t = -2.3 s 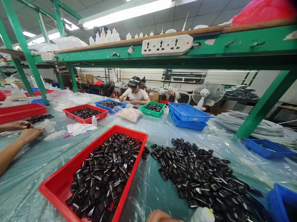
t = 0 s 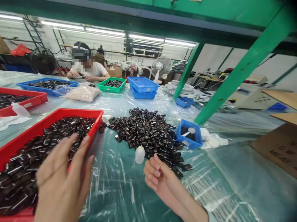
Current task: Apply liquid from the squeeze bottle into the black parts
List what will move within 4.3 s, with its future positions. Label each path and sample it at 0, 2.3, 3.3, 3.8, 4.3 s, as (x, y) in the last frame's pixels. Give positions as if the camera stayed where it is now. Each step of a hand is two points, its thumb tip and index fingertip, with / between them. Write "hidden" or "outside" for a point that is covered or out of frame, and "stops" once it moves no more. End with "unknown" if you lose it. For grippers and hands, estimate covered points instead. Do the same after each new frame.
translucent squeeze bottle with yellow nozzle: (140, 155) (156, 168) (151, 174) stops
small glossy black part: hidden (118, 169) (122, 180) (122, 182) (122, 183)
right hand: (161, 152)/(158, 169) (157, 164)/(155, 163) (153, 170)/(152, 170) stops

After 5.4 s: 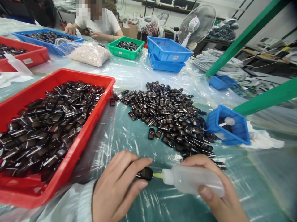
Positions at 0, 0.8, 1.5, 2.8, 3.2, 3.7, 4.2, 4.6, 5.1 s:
translucent squeeze bottle with yellow nozzle: (192, 180) (192, 180) (191, 178) (166, 140) (166, 140) (166, 140) (166, 140) (176, 143) (177, 146)
small glossy black part: (145, 173) (147, 181) (146, 179) (140, 170) (144, 178) (149, 198) hidden hidden hidden
small glossy black part: (151, 133) (151, 133) (151, 133) (151, 133) (151, 133) (151, 133) (151, 133) (144, 137) (135, 142)
left hand: (145, 180)/(152, 162) (147, 189)/(154, 168) (147, 185)/(153, 166) (141, 176)/(148, 163) (146, 182)/(156, 171) (159, 214)/(157, 189) (91, 144)/(91, 119) (157, 134)/(153, 132) (137, 140)/(139, 142)
right hand: (199, 181)/(184, 167) (201, 178)/(184, 168) (200, 178)/(183, 168) (158, 157)/(153, 162) (158, 180)/(154, 180) (155, 193)/(157, 186) (168, 150)/(179, 130) (171, 146)/(174, 136) (172, 149)/(174, 138)

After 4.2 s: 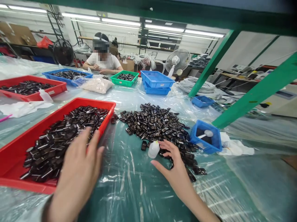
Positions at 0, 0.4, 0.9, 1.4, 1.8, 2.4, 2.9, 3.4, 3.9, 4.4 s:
translucent squeeze bottle with yellow nozzle: (154, 149) (161, 150) (162, 153) (160, 163) (165, 170) (166, 171) (165, 173) (165, 174) (164, 172) (166, 170)
small glossy black part: (144, 146) (138, 149) (131, 153) (131, 156) (130, 159) (132, 165) (135, 176) (134, 176) (134, 173) (137, 168)
left hand: (102, 148)/(101, 132) (149, 146)/(146, 144) (133, 150)/(134, 152) (134, 155)/(134, 162) (134, 160)/(137, 155) (135, 169)/(139, 162) (140, 181)/(143, 171) (140, 180)/(141, 172) (141, 178)/(142, 166) (132, 170)/(142, 160)
right hand: (155, 156)/(163, 140) (158, 153)/(160, 146) (158, 155)/(161, 147) (160, 162)/(160, 153) (167, 167)/(162, 162) (168, 168)/(164, 164) (170, 176)/(163, 168) (168, 172)/(162, 170) (168, 171)/(163, 168) (169, 170)/(165, 166)

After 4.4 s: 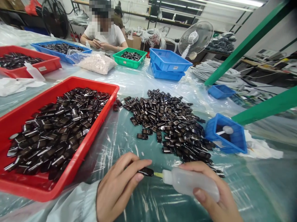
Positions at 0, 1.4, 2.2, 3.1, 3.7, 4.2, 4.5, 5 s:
translucent squeeze bottle with yellow nozzle: (190, 183) (184, 174) (157, 140) (157, 140) (157, 140) (157, 140) (164, 140) (188, 153)
small glossy black part: (146, 171) (139, 162) (133, 154) (143, 170) (145, 172) hidden hidden hidden
small glossy black part: (142, 136) (142, 136) (142, 136) (142, 136) (142, 136) (142, 136) (144, 137) (133, 150)
left hand: (139, 174)/(152, 162) (132, 163)/(142, 152) (132, 159)/(137, 148) (136, 172)/(147, 162) (138, 173)/(149, 165) (105, 140)/(104, 119) (143, 142)/(146, 134) (139, 149)/(138, 154)
right hand: (194, 184)/(182, 171) (189, 172)/(177, 162) (148, 158)/(140, 157) (153, 168)/(152, 171) (152, 171)/(150, 170) (167, 146)/(176, 133) (160, 144)/(164, 135) (185, 153)/(182, 142)

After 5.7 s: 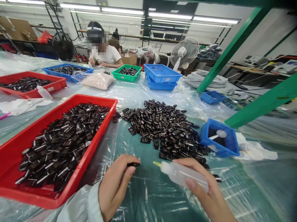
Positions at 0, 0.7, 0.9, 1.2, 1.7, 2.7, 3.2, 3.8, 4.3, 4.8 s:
translucent squeeze bottle with yellow nozzle: (183, 176) (178, 185) (179, 186) (180, 187) (178, 187) (180, 187) (180, 187) (179, 187) (152, 149) (153, 148)
small glossy black part: (133, 165) (138, 177) (139, 180) (139, 184) (138, 185) (141, 180) (140, 184) (140, 184) (123, 160) (130, 173)
left hand: (132, 164)/(140, 163) (138, 180)/(146, 171) (140, 184)/(146, 174) (143, 189)/(146, 178) (142, 189)/(145, 180) (137, 184)/(147, 169) (139, 187)/(147, 175) (136, 184)/(145, 172) (123, 163)/(129, 155) (130, 177)/(137, 164)
right hand: (184, 173)/(174, 164) (179, 183)/(170, 174) (181, 188)/(171, 175) (181, 188)/(172, 176) (181, 186)/(172, 176) (180, 191)/(173, 176) (180, 193)/(172, 175) (182, 188)/(172, 175) (152, 155)/(157, 145) (145, 162)/(137, 163)

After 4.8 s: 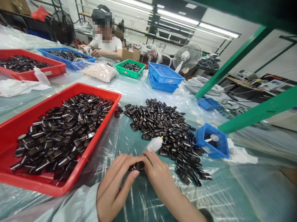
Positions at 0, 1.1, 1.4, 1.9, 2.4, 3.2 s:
translucent squeeze bottle with yellow nozzle: (155, 144) (155, 144) (155, 144) (174, 147) (182, 156) (189, 170)
small glossy black part: (137, 166) (149, 181) hidden hidden hidden hidden
small glossy black part: (147, 137) (147, 137) (147, 137) (149, 142) (136, 158) (148, 156)
left hand: (136, 170)/(143, 158) (138, 180)/(150, 166) (117, 145)/(115, 126) (148, 141)/(149, 140) (141, 153)/(135, 161) (146, 157)/(153, 150)
right hand: (147, 157)/(139, 158) (153, 175)/(154, 171) (157, 152)/(169, 135) (171, 148)/(174, 142) (182, 156)/(178, 147) (188, 165)/(182, 161)

